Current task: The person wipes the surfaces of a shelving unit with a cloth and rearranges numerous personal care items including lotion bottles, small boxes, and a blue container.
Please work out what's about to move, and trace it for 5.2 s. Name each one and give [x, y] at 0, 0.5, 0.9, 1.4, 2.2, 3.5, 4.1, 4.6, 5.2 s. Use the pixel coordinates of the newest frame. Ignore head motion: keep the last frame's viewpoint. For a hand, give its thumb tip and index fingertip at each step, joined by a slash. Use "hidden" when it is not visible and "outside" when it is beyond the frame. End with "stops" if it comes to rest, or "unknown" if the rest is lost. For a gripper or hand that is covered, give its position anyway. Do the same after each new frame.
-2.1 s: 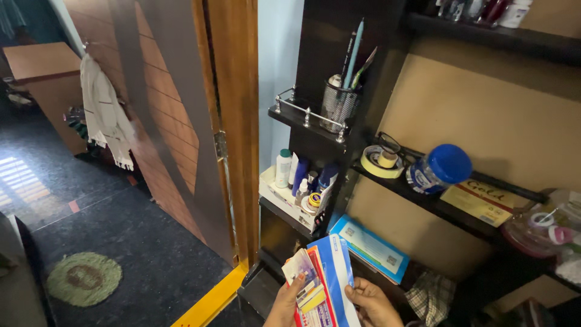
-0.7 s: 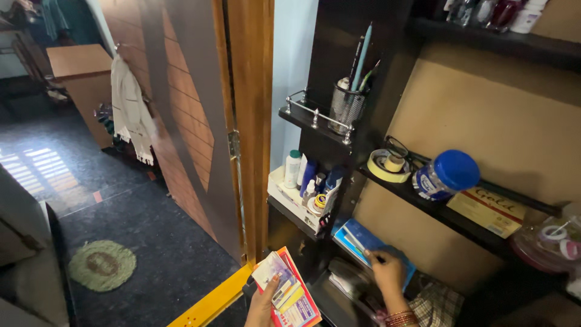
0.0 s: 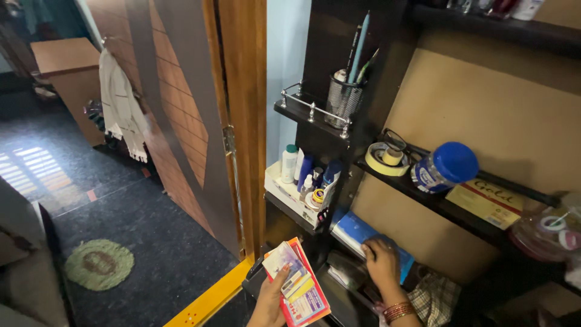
orange and blue booklet: hidden hidden [306, 243] [334, 256] [367, 238] stops
red booklet: [306, 299] [302, 295] [307, 294] [313, 288] [295, 281] [297, 279] [298, 279] [292, 277] [310, 285]
yellow and orange notepad: [300, 289] [298, 284] [305, 286] [307, 281] [293, 274] [293, 271] [294, 270] [288, 269] [305, 280]
white and purple notepad: [286, 268] [285, 262] [295, 264] [295, 259] [281, 254] [282, 250] [282, 250] [276, 249] [296, 258]
left hand: [286, 267]/[291, 263] [284, 263]/[290, 257] [296, 264]/[301, 256] [297, 261]/[303, 255] [282, 254]/[288, 249] [283, 250]/[289, 247] [283, 250]/[289, 246] [276, 249]/[283, 244] [298, 258]/[306, 255]
right hand: [363, 246]/[366, 242] [360, 252]/[362, 238] [323, 272]/[314, 269] [348, 257]/[349, 254] [367, 258]/[360, 241] [365, 252]/[370, 239] [367, 249]/[382, 242] [362, 250]/[388, 237] [317, 269]/[315, 261]

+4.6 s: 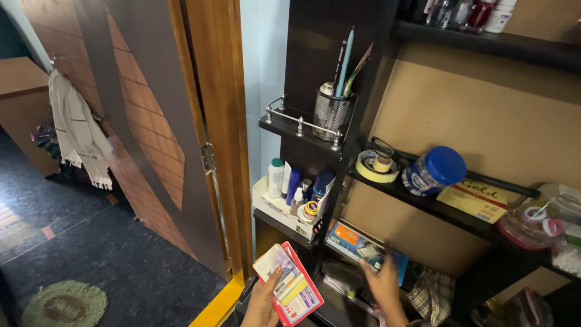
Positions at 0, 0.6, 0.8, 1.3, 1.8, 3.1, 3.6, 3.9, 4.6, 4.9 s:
orange and blue booklet: [363, 247] [394, 263] stops
red booklet: [300, 299] [318, 304] [327, 289] [347, 275] [376, 253] [362, 244] stops
glossy maroon packet: hidden hidden hidden [307, 262] [299, 261] [317, 272] [325, 276] [386, 239] [362, 237] [357, 234]
yellow and orange notepad: [292, 290] [311, 299] [311, 298] [304, 291] [295, 289] [309, 298] [305, 297] [290, 291] [299, 292] [291, 286]
white and purple notepad: [278, 270] [299, 277] [299, 276] [288, 272] [280, 269] [297, 277] [293, 276] [277, 271] [286, 271] [280, 266]
left hand: [279, 269]/[284, 264] [302, 277]/[308, 272] [301, 276]/[308, 271] [290, 270]/[294, 262] [281, 269]/[284, 261] [300, 275]/[305, 267] [293, 276]/[297, 269] [279, 271]/[282, 263] [288, 269]/[293, 261] [281, 265]/[285, 257]
right hand: [362, 260]/[386, 244] [322, 286]/[318, 278] [324, 284]/[326, 277] [364, 271]/[360, 269] [370, 272]/[364, 252] [338, 253]/[335, 249] [332, 263]/[322, 263] [380, 238]/[377, 241] [325, 246]/[352, 228] [333, 242]/[347, 221]

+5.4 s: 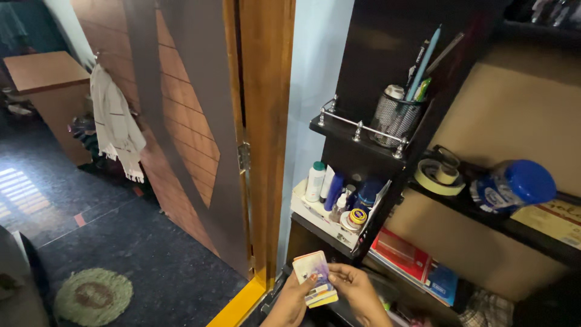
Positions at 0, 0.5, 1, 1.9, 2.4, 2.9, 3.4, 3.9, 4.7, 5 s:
yellow and orange notepad: [324, 296] [331, 275] [331, 292] [335, 278] [333, 283] [345, 286] [393, 247] [400, 251] stops
white and purple notepad: [314, 276] [307, 271] [320, 272] [320, 265] [322, 269] [309, 272] [307, 275] [347, 288] [366, 306] [362, 305]
left hand: [315, 276]/[317, 262] [310, 270]/[309, 263] [322, 273]/[313, 259] [325, 279]/[329, 254] [324, 272]/[326, 260] [308, 273]/[306, 264] [304, 276]/[302, 267] [340, 287]/[341, 281] [359, 297]/[361, 297] [357, 302]/[358, 296]
right hand: [330, 276]/[325, 268] [340, 273]/[336, 268] [339, 276]/[338, 272] [340, 275]/[337, 272] [343, 274]/[333, 273] [364, 289]/[363, 283] [394, 273]/[393, 253] [372, 277]/[361, 273] [372, 299]/[357, 288] [368, 297]/[354, 288]

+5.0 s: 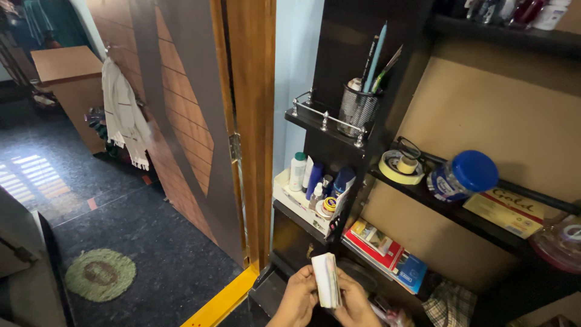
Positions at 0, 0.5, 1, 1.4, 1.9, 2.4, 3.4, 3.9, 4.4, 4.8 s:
white and purple notepad: [326, 280] [326, 279] [328, 283] [325, 278] [326, 276] [326, 274] [330, 269] [331, 269] [337, 268] [339, 270]
left hand: [320, 276]/[322, 271] [318, 274]/[320, 274] [318, 274]/[320, 277] [315, 270]/[320, 272] [315, 270]/[321, 272] [311, 268]/[314, 269] [321, 275]/[317, 264] [301, 259]/[314, 265] [315, 274]/[315, 259] [308, 266]/[315, 264]
right hand: [333, 273]/[322, 266] [338, 269]/[328, 269] [333, 281]/[324, 269] [338, 273]/[326, 267] [335, 270]/[324, 267] [328, 274]/[320, 273] [336, 275]/[343, 267] [335, 275]/[338, 266] [342, 275]/[345, 268] [344, 277]/[347, 269]

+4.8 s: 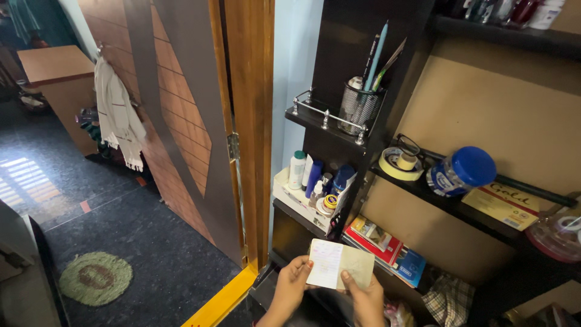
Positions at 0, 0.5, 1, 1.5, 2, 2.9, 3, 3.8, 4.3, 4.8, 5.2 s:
white and purple notepad: [340, 266] [337, 265] [327, 264] [350, 256] [377, 236] [379, 228] [377, 226] [378, 232] [379, 234] [386, 233] [399, 231]
checkered cloth: [448, 299] [448, 299] [448, 299] [448, 299] [448, 299] [448, 299] [448, 299] [453, 297] [548, 304] [519, 238] [504, 232]
left hand: [310, 263]/[317, 261] [307, 262]/[313, 259] [308, 262]/[315, 259] [302, 262]/[311, 258] [287, 259]/[296, 255] [380, 238]/[377, 224] [379, 238]/[375, 224] [384, 248]/[379, 227] [382, 249]/[377, 229] [399, 232]/[387, 217] [489, 194]/[460, 149]
right hand: [346, 272]/[348, 265] [372, 269]/[361, 266] [345, 273]/[341, 264] [355, 262]/[358, 257] [358, 252]/[372, 234] [346, 249]/[360, 224] [347, 253]/[360, 229] [422, 310]/[436, 294] [498, 324]/[530, 295] [511, 276]/[518, 243] [501, 246]/[507, 229]

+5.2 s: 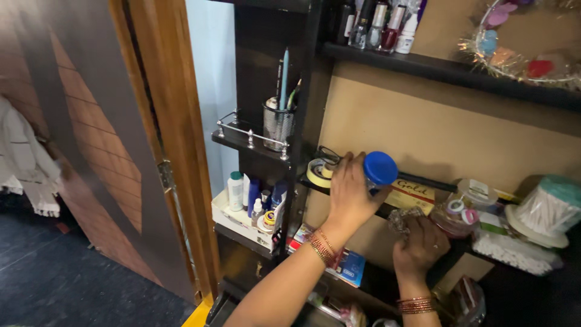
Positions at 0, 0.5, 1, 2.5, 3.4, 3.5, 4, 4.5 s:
checkered cloth: [405, 221] [405, 221] [299, 277] [344, 193] [357, 196] stops
jar with blue lid: [374, 174] [330, 248] [285, 276] [234, 204] stops
black-framed eyeglasses: [332, 155] [332, 155] [332, 155] [332, 155] [347, 166] [347, 168] [356, 171] [363, 155]
left hand: [390, 191]/[362, 155] [342, 267]/[321, 227] [299, 294]/[283, 261] [244, 214]/[224, 192] [340, 161]/[328, 142] [338, 159]/[331, 147] [344, 157]/[337, 149] [356, 155]/[344, 139]
right hand: [409, 233]/[411, 217] [408, 241]/[410, 220] [309, 296]/[302, 276] [349, 200]/[352, 194] [359, 213]/[364, 204] [357, 215]/[363, 207] [355, 214]/[360, 204] [356, 214]/[358, 200]

